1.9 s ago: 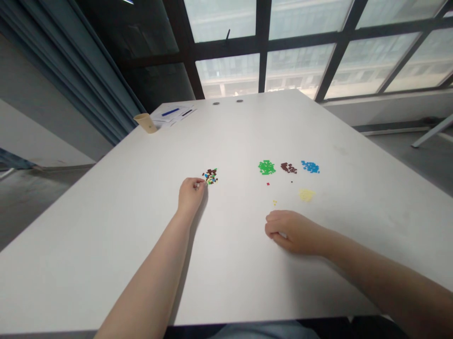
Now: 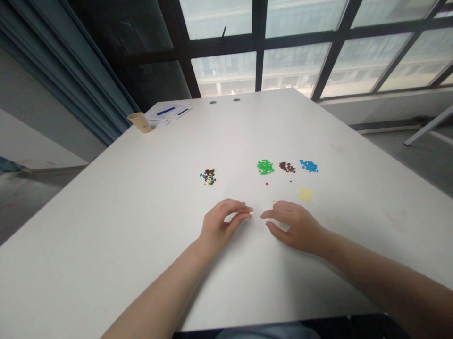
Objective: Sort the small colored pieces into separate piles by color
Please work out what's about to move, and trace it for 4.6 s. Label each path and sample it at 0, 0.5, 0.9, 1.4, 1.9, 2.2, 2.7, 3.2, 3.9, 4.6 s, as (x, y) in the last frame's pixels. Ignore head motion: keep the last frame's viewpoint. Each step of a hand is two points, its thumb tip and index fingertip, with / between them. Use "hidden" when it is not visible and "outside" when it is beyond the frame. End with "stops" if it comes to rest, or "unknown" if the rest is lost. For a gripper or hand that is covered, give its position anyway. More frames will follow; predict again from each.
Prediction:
small yellow piece: (251, 213) (261, 225) (292, 187) (298, 190) hidden hidden hidden hidden hidden hidden
small green piece: hidden hidden hidden hidden hidden hidden hidden hidden (260, 215) (265, 188)
left hand: (247, 216)/(248, 209) (258, 222)/(254, 213) (250, 213)/(251, 202) (254, 217)/(257, 204) (253, 218)/(257, 205) (253, 218)/(257, 205) (200, 184)/(203, 181) (220, 186)/(221, 186) (259, 215)/(261, 216) (256, 208)/(260, 209)
right hand: (270, 222)/(262, 221) (266, 227)/(261, 226) (294, 189)/(292, 189) (303, 189)/(299, 192) (306, 188)/(297, 191) (308, 191)/(298, 196) (295, 201)/(289, 201) (272, 236)/(269, 241) (270, 222)/(265, 220) (267, 190)/(265, 192)

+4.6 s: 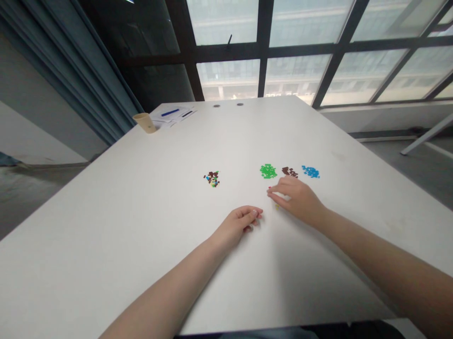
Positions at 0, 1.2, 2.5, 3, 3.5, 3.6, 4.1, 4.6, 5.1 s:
small green piece: (268, 192) (265, 169) hidden hidden hidden hidden hidden hidden hidden
small yellow piece: hidden hidden hidden (251, 215) (262, 227) (264, 229) (309, 195) (312, 199) hidden
left hand: (260, 211)/(263, 213) (241, 199)/(243, 200) (217, 185)/(215, 184) (253, 216)/(245, 215) (264, 228)/(256, 226) (265, 229)/(259, 227) (253, 210)/(250, 207) (254, 212)/(254, 213) (196, 180)/(197, 176)
right hand: (270, 194)/(268, 196) (268, 171)/(263, 172) (265, 246)/(262, 249) (269, 233)/(263, 234) (271, 233)/(264, 226) (269, 234)/(264, 228) (309, 193)/(311, 196) (314, 198)/(312, 200) (291, 209)/(307, 214)

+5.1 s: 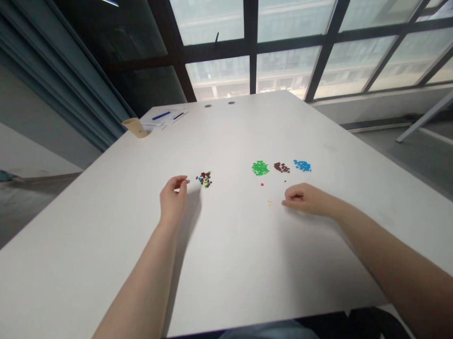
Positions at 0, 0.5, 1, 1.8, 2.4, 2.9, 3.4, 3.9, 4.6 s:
small green piece: hidden hidden hidden hidden (257, 213) (258, 213) (266, 166) (254, 165) hidden
left hand: (188, 182)/(189, 178) (204, 189)/(205, 186) (205, 189)/(208, 185) (209, 186)/(212, 181) (252, 216)/(256, 210) (255, 216)/(253, 203) (243, 204)/(244, 194) (242, 204)/(242, 191) (200, 185)/(204, 182)
right hand: (284, 204)/(299, 208) (273, 230)/(288, 228) (272, 232)/(288, 229) (269, 232)/(285, 232) (262, 216)/(259, 212) (263, 215)/(258, 215) (267, 169)/(266, 168) (255, 165)/(254, 165) (250, 188)/(248, 190)

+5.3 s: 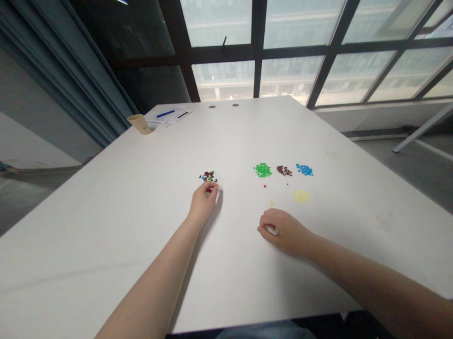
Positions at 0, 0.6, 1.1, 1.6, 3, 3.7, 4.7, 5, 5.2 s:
small yellow piece: hidden (256, 218) (258, 220) (303, 194) hidden hidden hidden hidden hidden
small brown piece: (214, 187) (214, 187) (214, 187) (214, 187) hidden (267, 216) (290, 167) (283, 167) (284, 169)
left hand: (218, 188)/(219, 188) (256, 216)/(254, 218) (258, 218)/(260, 222) (251, 211)/(253, 215) (217, 190)/(218, 190) (263, 211)/(263, 217) (268, 273)/(269, 276) (268, 297)/(259, 298) (265, 306)/(255, 303)
right hand: (261, 229)/(267, 235) (268, 215)/(270, 222) (265, 216)/(260, 218) (306, 193)/(304, 194) (266, 241)/(286, 240) (272, 221)/(266, 213) (289, 165)/(290, 168) (284, 166)/(284, 169) (284, 168)/(284, 171)

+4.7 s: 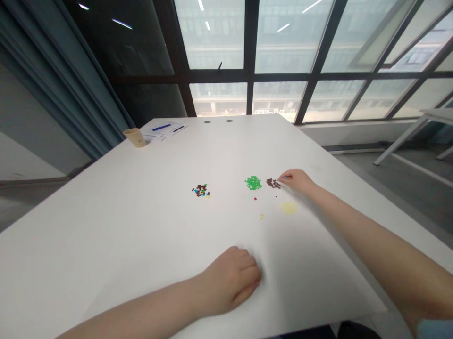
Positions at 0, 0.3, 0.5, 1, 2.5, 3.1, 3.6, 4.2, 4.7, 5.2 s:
small yellow piece: (208, 197) (208, 197) (208, 197) hidden (246, 224) (245, 224) (247, 225) (297, 212) hidden hidden
left hand: (258, 286)/(259, 290) (258, 313)/(249, 314) (255, 322)/(245, 320) (213, 210)/(220, 208) (244, 226)/(236, 225) (245, 227)/(239, 221) (246, 227)/(240, 219) (254, 280)/(254, 282) (203, 199)/(209, 197) (216, 202)/(216, 203)
right hand: (279, 178)/(280, 181) (274, 179)/(274, 182) (274, 181)/(275, 183) (268, 187)/(265, 189) (250, 226)/(245, 223) (251, 225)/(248, 227) (252, 223)/(248, 224) (299, 213)/(299, 214) (290, 224)/(290, 230) (285, 232)/(284, 237)

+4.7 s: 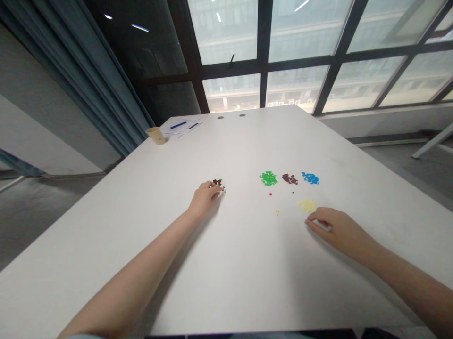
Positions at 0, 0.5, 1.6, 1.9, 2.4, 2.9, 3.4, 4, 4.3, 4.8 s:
small yellow piece: hidden hidden (273, 240) (284, 220) (319, 209) hidden hidden hidden hidden hidden
small yellow piece: hidden hidden hidden hidden hidden hidden hidden (232, 198) (266, 248) hidden
left hand: (219, 193)/(224, 191) (230, 196)/(231, 197) (273, 239)/(274, 242) (273, 238)/(274, 239) (275, 242)/(272, 246) (260, 226)/(258, 234) (214, 194)/(218, 190) (232, 201)/(231, 199) (248, 216)/(245, 216) (262, 246)/(269, 240)
right hand: (308, 221)/(308, 227) (302, 229)/(301, 234) (274, 244)/(270, 239) (290, 222)/(283, 215) (319, 210)/(317, 208) (324, 211)/(322, 212) (308, 230)/(310, 239) (303, 232)/(306, 242) (300, 236)/(303, 246) (280, 303)/(278, 312)

